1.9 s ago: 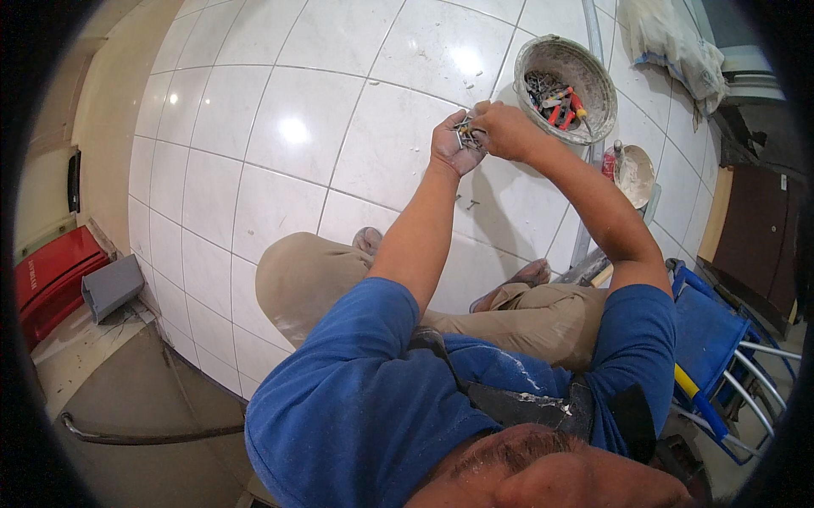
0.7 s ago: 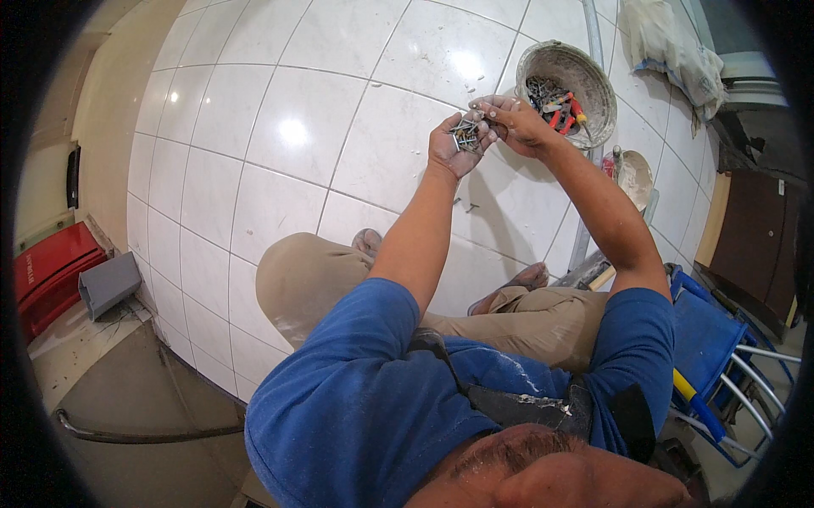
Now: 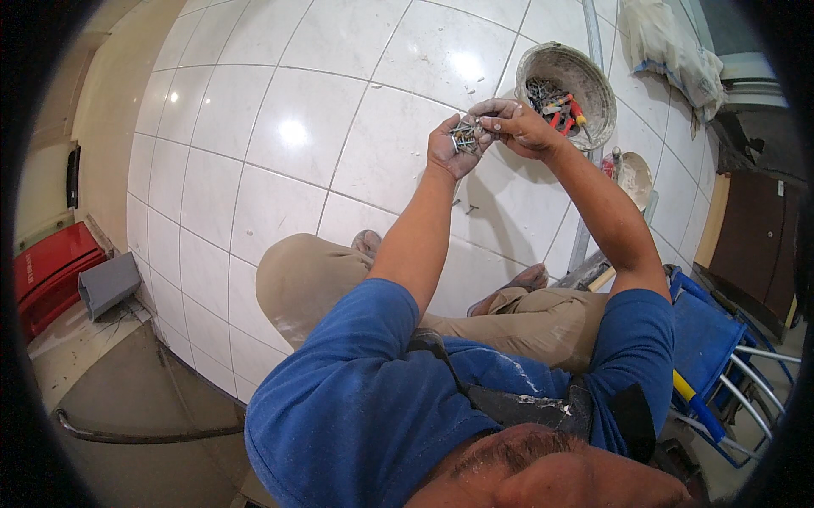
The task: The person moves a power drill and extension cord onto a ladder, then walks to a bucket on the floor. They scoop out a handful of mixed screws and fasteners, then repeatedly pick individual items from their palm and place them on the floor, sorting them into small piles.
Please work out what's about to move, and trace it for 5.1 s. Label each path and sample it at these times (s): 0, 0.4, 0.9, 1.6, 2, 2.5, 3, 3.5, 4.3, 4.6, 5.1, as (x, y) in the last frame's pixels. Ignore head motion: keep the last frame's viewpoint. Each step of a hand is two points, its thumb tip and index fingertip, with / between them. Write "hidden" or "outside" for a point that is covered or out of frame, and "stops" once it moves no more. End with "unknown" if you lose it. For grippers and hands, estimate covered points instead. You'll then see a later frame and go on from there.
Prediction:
handful of mixed screws: (463, 136) (463, 136) (444, 139) (448, 135) (445, 131) (449, 133) (440, 132) (451, 135) (463, 140) (463, 137) (469, 141)
small metal screw: (478, 119) (480, 122) (480, 165) (476, 235) (473, 275) (463, 253) (478, 151) (485, 166) (477, 200) stops
left hand: (457, 115)/(477, 112) (454, 117)/(476, 111) (433, 122)/(453, 111) (438, 118)/(459, 105) (433, 116)/(454, 101) (436, 116)/(458, 101) (426, 115)/(448, 101) (440, 118)/(462, 106) (450, 119)/(478, 107) (457, 118)/(486, 108) (461, 119)/(490, 110)
right hand: (483, 120)/(470, 112) (484, 123)/(469, 112) (484, 164)/(478, 162) (554, 94)/(547, 87) (502, 194)/(496, 186) (478, 261)/(475, 257) (488, 155)/(477, 158) (489, 171)/(482, 170) (486, 140)/(478, 126) (483, 153)/(466, 144) (484, 142)/(481, 136)

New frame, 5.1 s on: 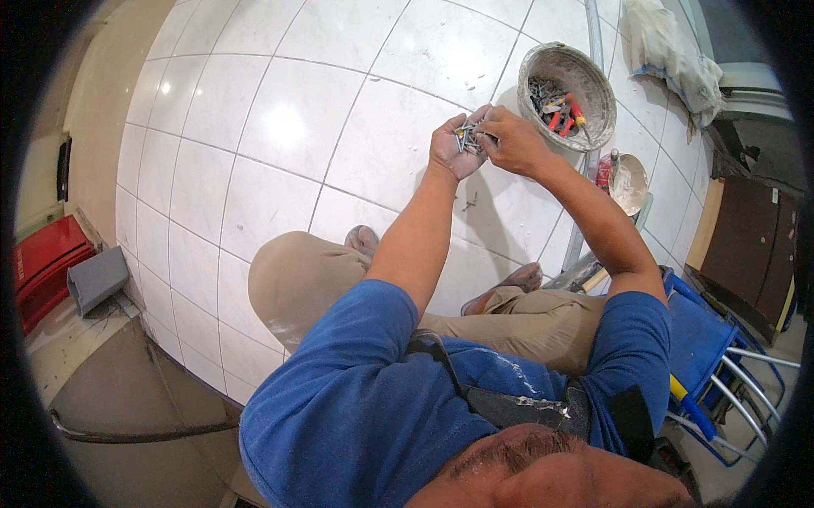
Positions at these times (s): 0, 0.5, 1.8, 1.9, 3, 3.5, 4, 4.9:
handful of mixed screws: (468, 137) (471, 139) (452, 138) (453, 134) (458, 140) (461, 137) (461, 138) (447, 130)
small metal screw: hidden (479, 133) (485, 179) hidden hidden hidden hidden hidden
small metal screw: hidden hidden hidden hidden hidden hidden (474, 144) (478, 173)
left hand: (461, 115)/(490, 107) (470, 118)/(495, 114) (440, 119)/(463, 107) (443, 118)/(466, 107) (457, 120)/(485, 111) (455, 117)/(480, 107) (454, 119)/(478, 108) (434, 112)/(453, 97)
right hand: (484, 139)/(481, 134) (480, 136)/(485, 134) (483, 181)/(485, 177) (483, 168)/(485, 163) (462, 143)/(475, 135) (464, 138)/(472, 145) (471, 148)/(477, 152) (483, 176)/(482, 174)

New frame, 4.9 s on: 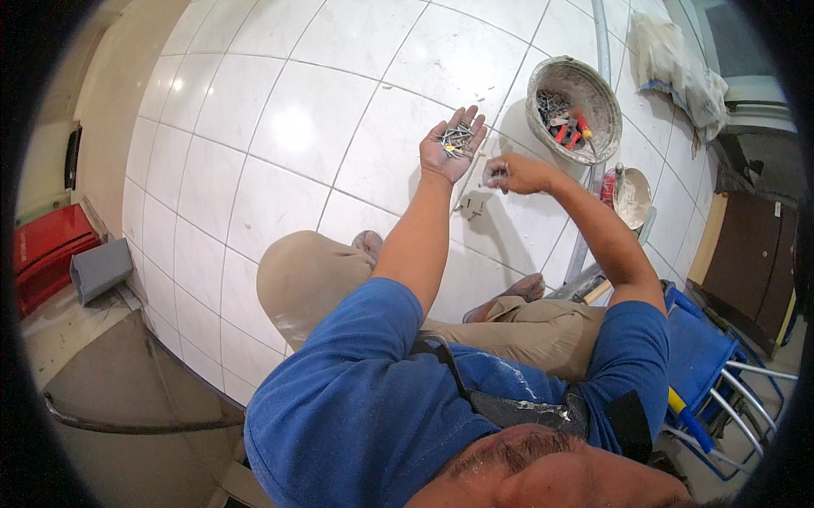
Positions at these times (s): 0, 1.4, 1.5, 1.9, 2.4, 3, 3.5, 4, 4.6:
handful of mixed screws: (455, 140) (473, 142) (473, 143) (477, 148) (478, 152) (483, 150) (479, 149) (467, 135) (470, 136)
small metal screw: (485, 183) hidden hidden hidden hidden hidden hidden hidden (466, 203)
small metal screw: hidden hidden hidden hidden hidden hidden (492, 146) (494, 190) hidden
left hand: (443, 122)/(463, 108) (460, 122)/(487, 109) (462, 121)/(487, 109) (473, 123)/(501, 117) (475, 127)/(497, 126) (481, 126)/(494, 125) (476, 126)/(501, 123) (456, 116)/(480, 105) (461, 112)/(483, 101)
right hand: (489, 185)/(489, 184) (493, 143)/(486, 132) (493, 143)/(486, 133) (492, 147)/(492, 146) (497, 149)/(491, 144) (502, 150)/(499, 143) (493, 145)/(490, 145) (497, 193)/(494, 193) (506, 130)/(507, 125)

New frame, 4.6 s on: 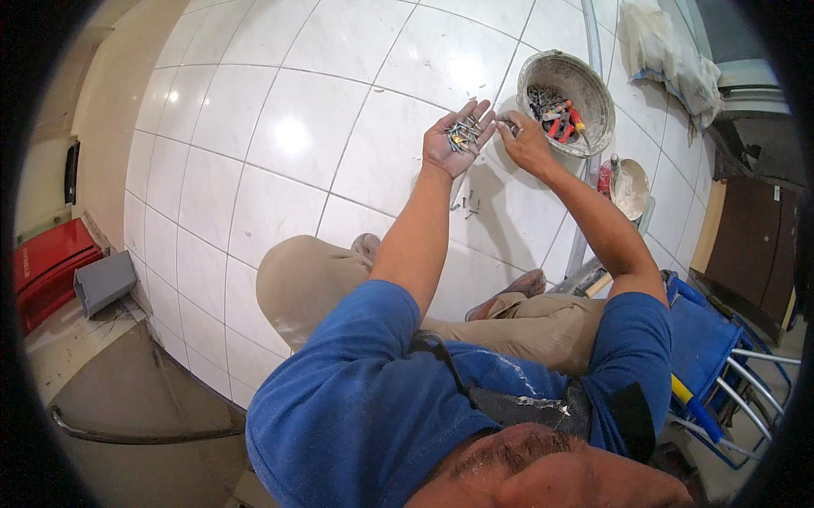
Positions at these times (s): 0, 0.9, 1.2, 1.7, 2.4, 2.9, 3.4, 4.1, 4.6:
left hand: (453, 112)/(474, 99) (458, 115)/(488, 105) (457, 115)/(486, 103) (458, 114)/(487, 103) (460, 114)/(488, 101) (461, 113)/(487, 102) (462, 114)/(492, 102) (459, 112)/(491, 97) (473, 115)/(503, 110)
right hand: (499, 127)/(500, 123) (478, 152)/(470, 141) (482, 144)/(479, 131) (479, 153)/(475, 143) (477, 138)/(476, 131) (487, 129)/(487, 122) (484, 149)/(472, 139) (487, 144)/(488, 131) (475, 131)/(483, 128)

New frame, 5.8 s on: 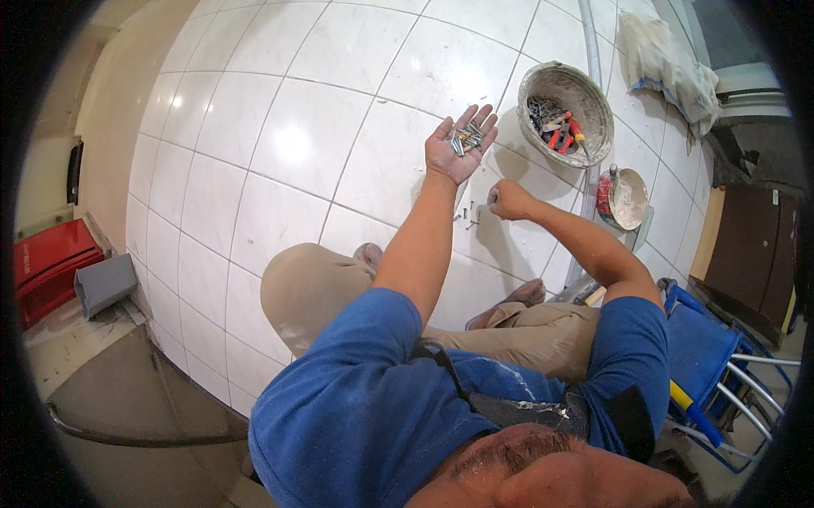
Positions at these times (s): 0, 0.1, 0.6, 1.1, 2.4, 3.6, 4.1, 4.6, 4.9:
handful of mixed screws: (466, 138) (468, 139) (470, 138) (472, 142) (473, 141) (474, 131) (476, 129) (483, 126) (503, 113)
small metal screw: (490, 203) (486, 207) (474, 213) (474, 213) hidden hidden hidden hidden hidden
left hand: (450, 119)/(477, 106) (453, 119)/(480, 106) (452, 119)/(481, 102) (457, 120)/(487, 108) (458, 119)/(486, 109) (459, 113)/(484, 96) (460, 112)/(485, 96) (469, 107)/(490, 94) (493, 92)/(513, 85)
right hand: (495, 209)/(493, 208) (493, 210)/(489, 207) (501, 144)/(502, 141) (492, 132)/(493, 117) (532, 105)/(528, 97) (508, 127)/(508, 123) (498, 135)/(504, 128) (546, 93)/(548, 92) (597, 90)/(595, 96)

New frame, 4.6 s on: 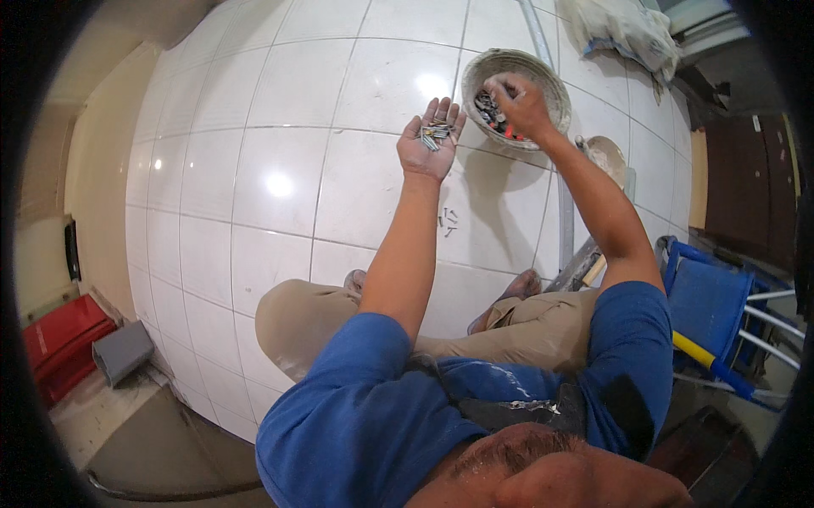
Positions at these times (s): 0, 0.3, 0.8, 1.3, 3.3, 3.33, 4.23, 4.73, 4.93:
handful of mixed screws: (436, 133) (451, 115) (502, 94) hidden hidden hidden hidden hidden hidden
handful of dark mixed fasteners: hidden hidden hidden hidden hidden hidden (491, 101) (490, 104) (474, 117)
left hand: (418, 118)/(435, 100) (437, 97)/(454, 85) (494, 61)/(506, 67) (469, 105)/(446, 81) (478, 120)/(451, 90) (478, 121)/(451, 90) (477, 114)/(450, 84) (458, 87)/(488, 78) (461, 97)/(480, 82)
right hand: (489, 84)/(492, 82) (542, 65)/(543, 72) (540, 69)/(541, 75) (497, 97)/(488, 89) (479, 121)/(484, 107) (479, 122)/(484, 109) (492, 106)/(490, 95) (495, 118)/(485, 102) (484, 132)/(468, 110)

